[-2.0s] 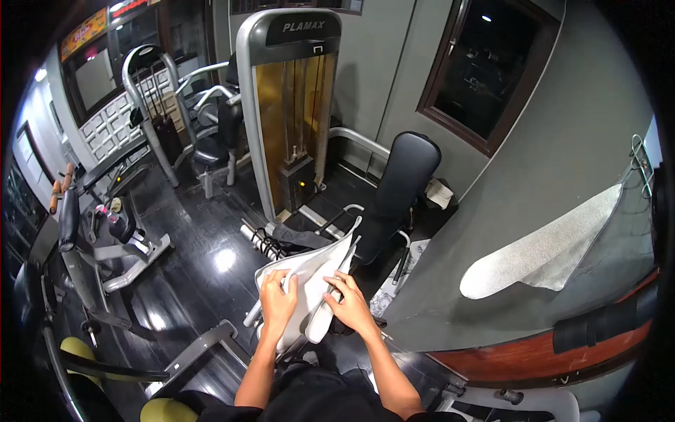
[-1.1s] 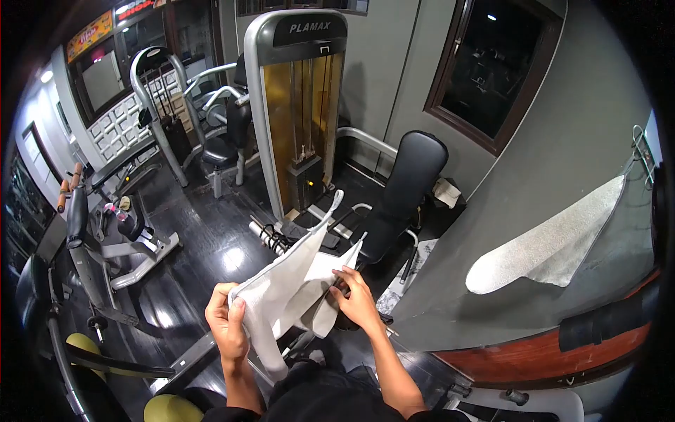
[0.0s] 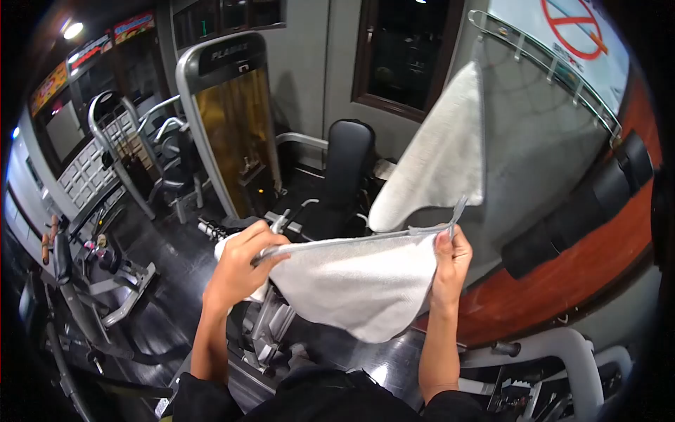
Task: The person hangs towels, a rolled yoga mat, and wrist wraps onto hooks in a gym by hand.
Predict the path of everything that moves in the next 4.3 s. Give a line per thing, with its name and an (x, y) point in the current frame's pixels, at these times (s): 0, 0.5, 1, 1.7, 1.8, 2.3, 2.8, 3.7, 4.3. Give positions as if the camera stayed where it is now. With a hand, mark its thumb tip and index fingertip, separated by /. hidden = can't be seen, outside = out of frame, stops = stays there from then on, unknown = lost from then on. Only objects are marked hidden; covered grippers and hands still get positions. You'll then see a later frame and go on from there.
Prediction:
white towel with grey trim: (353, 280) (443, 243) (463, 206) (476, 208) (474, 208) (471, 229) (435, 164) (442, 165) (442, 165)
left hand: (288, 256)/(284, 243) (382, 187)/(376, 177) (403, 108)/(401, 99) (407, 116)/(394, 111) (413, 121)/(400, 112) (491, 118)/(490, 121) (482, 40)/(484, 49) (315, 162)/(323, 163) (252, 271)/(254, 263)
right hand: (443, 231)/(432, 242) (558, 225)/(548, 222) (579, 195)/(572, 188) (587, 182)/(580, 170) (583, 178)/(576, 166) (498, 122)/(499, 116) (493, 43)/(492, 45) (361, 179)/(346, 179) (271, 239)/(277, 223)

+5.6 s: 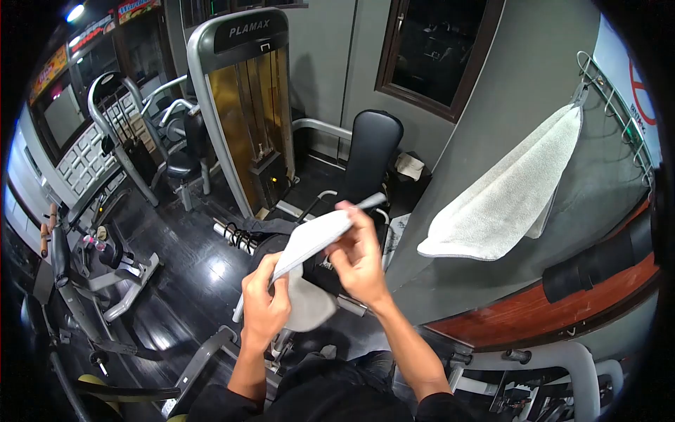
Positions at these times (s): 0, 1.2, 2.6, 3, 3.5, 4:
white towel with grey trim: (308, 258) (517, 215) (515, 190) (531, 194) (522, 193) (519, 202)
left hand: (284, 272)/(288, 256) (475, 109)/(463, 107) (600, 97)/(591, 97) (592, 83)/(581, 83) (573, 100)/(567, 100) (420, 220)/(419, 219)
right hand: (326, 252)/(345, 201) (613, 229)/(605, 220) (602, 107)/(592, 106) (594, 91)/(589, 92) (580, 106)/(575, 109) (448, 198)/(448, 189)

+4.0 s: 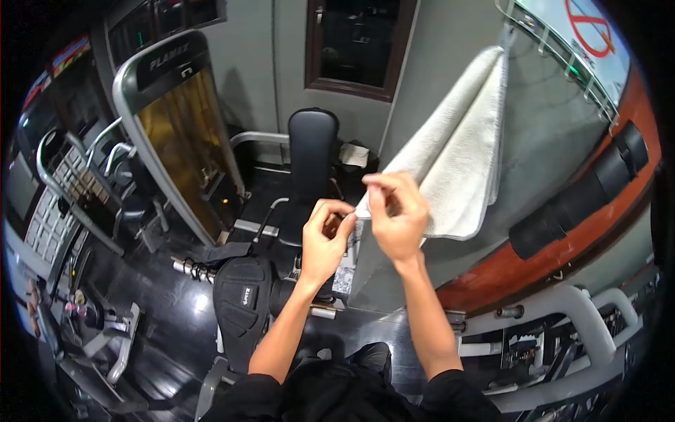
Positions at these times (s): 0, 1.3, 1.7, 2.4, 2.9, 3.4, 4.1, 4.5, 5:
black padded cuff with metal rings: hidden (292, 298) (293, 299) (279, 294) (270, 285) (266, 302) (331, 336) stops
left hand: (354, 216)/(352, 215) (279, 303)/(273, 300) (280, 304)/(278, 301) (235, 269)/(255, 265) (215, 258)/(235, 248) (213, 262)/(227, 250) (337, 318)/(346, 314) (339, 316)/(342, 316) (340, 316)/(354, 308)
right hand: (373, 187)/(370, 179) (293, 288)/(299, 276) (291, 291)/(291, 265) (321, 336)/(317, 322) (370, 328)/(365, 324) (399, 303)/(411, 284) (354, 309)/(348, 309) (349, 317)/(345, 312) (353, 317)/(358, 304)

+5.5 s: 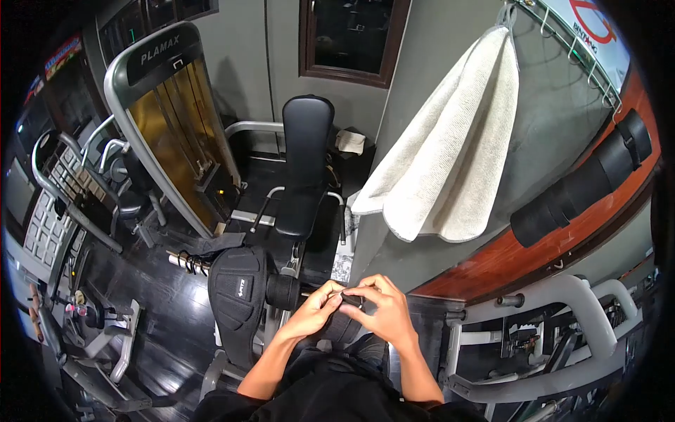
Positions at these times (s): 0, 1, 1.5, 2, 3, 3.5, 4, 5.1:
black padded cuff with metal rings: (343, 322) (342, 309) (333, 289) (320, 272) (324, 300) (328, 302) (353, 307) (531, 149)
left hand: (342, 297)/(348, 295) (339, 292)/(337, 284) (318, 272)/(326, 265) (290, 263)/(298, 250) (305, 288)/(317, 265) (302, 283)/(315, 270) (350, 291)/(355, 288) (552, 89)/(544, 91)
right hand: (349, 305)/(352, 293) (379, 276)/(382, 275) (354, 312)/(358, 304) (339, 331)/(338, 324) (358, 314)/(360, 301) (348, 316)/(350, 287) (367, 297)/(370, 289) (574, 108)/(563, 108)

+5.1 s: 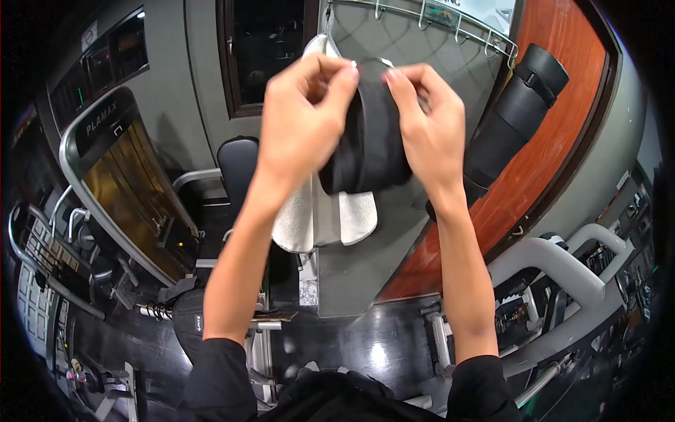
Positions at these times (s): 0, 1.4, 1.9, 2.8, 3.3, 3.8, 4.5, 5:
black padded cuff with metal rings: (367, 137) (333, 61) stops
black wrist wrap with hooks: (237, 319) (237, 319) (237, 319) (237, 319) (238, 313) (238, 312) (245, 300) (261, 306)
left hand: (352, 72)/(354, 77) (210, 112)/(220, 98) (212, 312)/(214, 309) (245, 328)/(224, 315) (247, 329)/(226, 315) (250, 328)/(229, 317) stops
right hand: (394, 75)/(389, 81) (339, 103)/(333, 92) (243, 285)/(240, 284) (264, 316)/(269, 311) (269, 304)/(273, 297) (270, 302)/(273, 293) (284, 293)/(287, 286) (291, 299)/(293, 291)

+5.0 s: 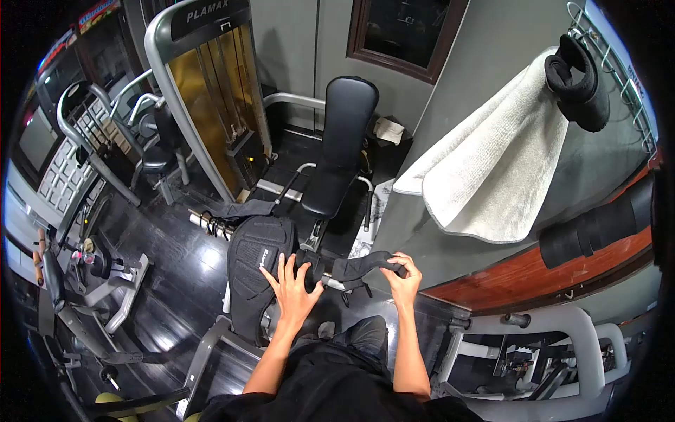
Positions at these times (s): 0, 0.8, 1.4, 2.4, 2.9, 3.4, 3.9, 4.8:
black wrist wrap with hooks: (356, 268) (366, 269) (386, 284) (417, 308) (475, 297) (596, 289) hidden (620, 113)
left hand: (319, 283)/(308, 266) (328, 286)/(320, 271) (349, 270)/(353, 262) (401, 284)/(402, 278) (443, 275)/(442, 271) (539, 222)/(536, 210) (631, 96)/(624, 92) (570, 20)/(557, 15)
right hand: (381, 269)/(388, 261) (389, 274)/(397, 264) (405, 301)/(416, 284) (418, 273)/(417, 272) (458, 270)/(464, 263) (554, 223)/(555, 218) unknown

